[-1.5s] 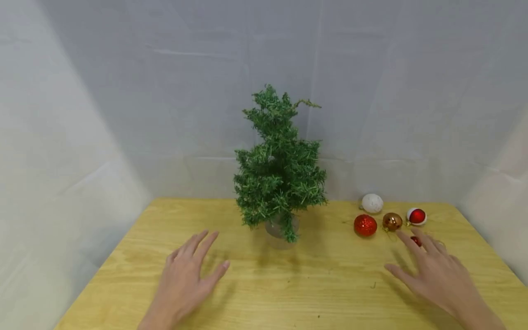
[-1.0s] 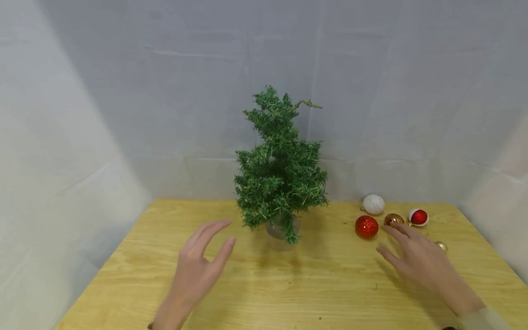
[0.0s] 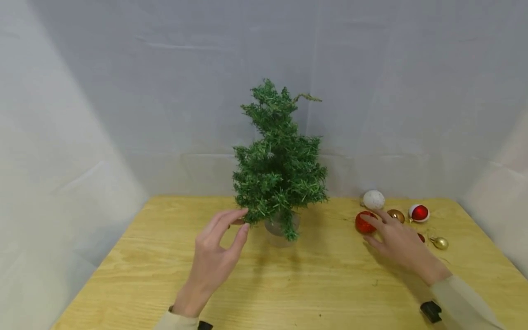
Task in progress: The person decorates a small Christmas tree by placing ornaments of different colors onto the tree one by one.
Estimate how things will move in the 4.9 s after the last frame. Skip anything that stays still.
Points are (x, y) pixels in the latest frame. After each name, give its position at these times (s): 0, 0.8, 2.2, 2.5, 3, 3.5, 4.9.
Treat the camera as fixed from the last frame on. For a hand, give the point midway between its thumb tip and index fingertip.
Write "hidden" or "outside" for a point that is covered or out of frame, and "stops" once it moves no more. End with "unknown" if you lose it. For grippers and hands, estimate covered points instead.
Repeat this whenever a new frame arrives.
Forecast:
small green Christmas tree: (280, 166) (280, 166) (277, 165) (273, 164) (268, 163) stops
large red textured bauble: (366, 223) (371, 228) (379, 227) (377, 232) (366, 235) (357, 227) (302, 221)
left hand: (242, 218) (247, 212) (264, 200) (265, 200) (260, 199) (259, 198) (259, 204)
right hand: (352, 225) (354, 225) (362, 226) (362, 231) (354, 233) (348, 230) (301, 225)

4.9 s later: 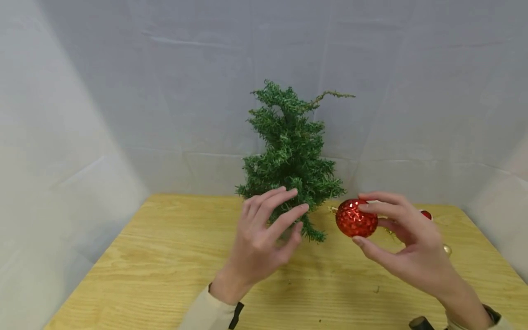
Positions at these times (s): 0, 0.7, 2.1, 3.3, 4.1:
large red textured bauble: (356, 218) (346, 225) (354, 240) (319, 234) (331, 205)
left hand: (296, 212) (307, 220) (301, 224) (313, 212) (314, 180)
right hand: (350, 223) (338, 231) (324, 235) (331, 213) (331, 179)

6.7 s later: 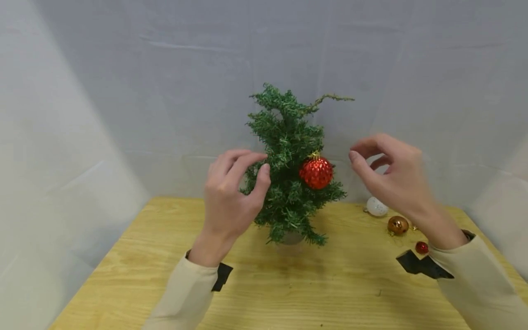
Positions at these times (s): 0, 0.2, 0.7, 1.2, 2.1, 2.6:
left hand: (261, 162) (259, 168) (259, 177) (261, 179) stops
right hand: (342, 156) (358, 164) (382, 181) (390, 200) (380, 225) (381, 226)

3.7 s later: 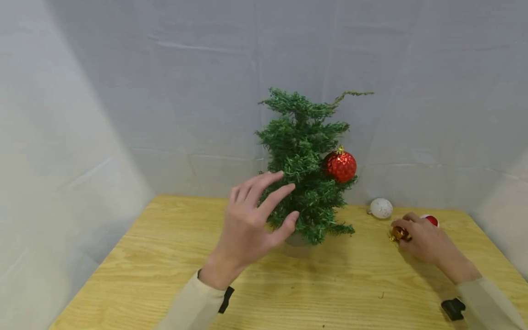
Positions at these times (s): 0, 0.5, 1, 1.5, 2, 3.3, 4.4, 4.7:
shiny copper bauble: (402, 233) (409, 252) (407, 251) (407, 248) (408, 238) (392, 225) (360, 225) (348, 227)
left hand: (288, 198) (284, 202) (283, 202) (284, 202) (283, 202) (282, 201) (279, 207) (286, 224)
right hand: (383, 232) (389, 247) (386, 249) (387, 245) (390, 239) (377, 228) (350, 231) (339, 234)

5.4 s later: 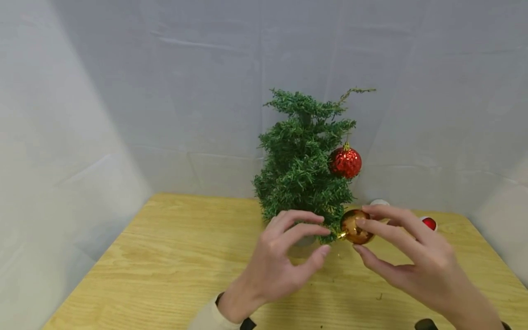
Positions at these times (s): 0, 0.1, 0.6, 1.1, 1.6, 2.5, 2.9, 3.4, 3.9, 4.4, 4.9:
shiny copper bauble: (357, 226) (356, 227) (354, 227) (361, 231) (360, 240) (366, 253) (368, 256) (317, 254) (318, 237) (325, 229) (325, 224)
left hand: (321, 238) (322, 239) (319, 240) (307, 233) (305, 231) (311, 237) (314, 238) (315, 236) (313, 217) (311, 202) (309, 195)
right hand: (351, 236) (349, 236) (345, 236) (347, 238) (345, 244) (332, 244) (332, 246) (338, 238) (334, 216) (331, 197) (327, 192)

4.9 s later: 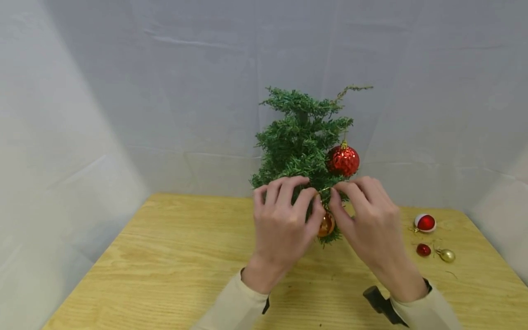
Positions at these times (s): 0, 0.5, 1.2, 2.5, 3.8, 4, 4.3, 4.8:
left hand: (307, 194) (307, 199) (305, 191) (275, 198) stops
right hand: (325, 191) (325, 198) (325, 191) (373, 204) (414, 203) (414, 204) (411, 207) unknown

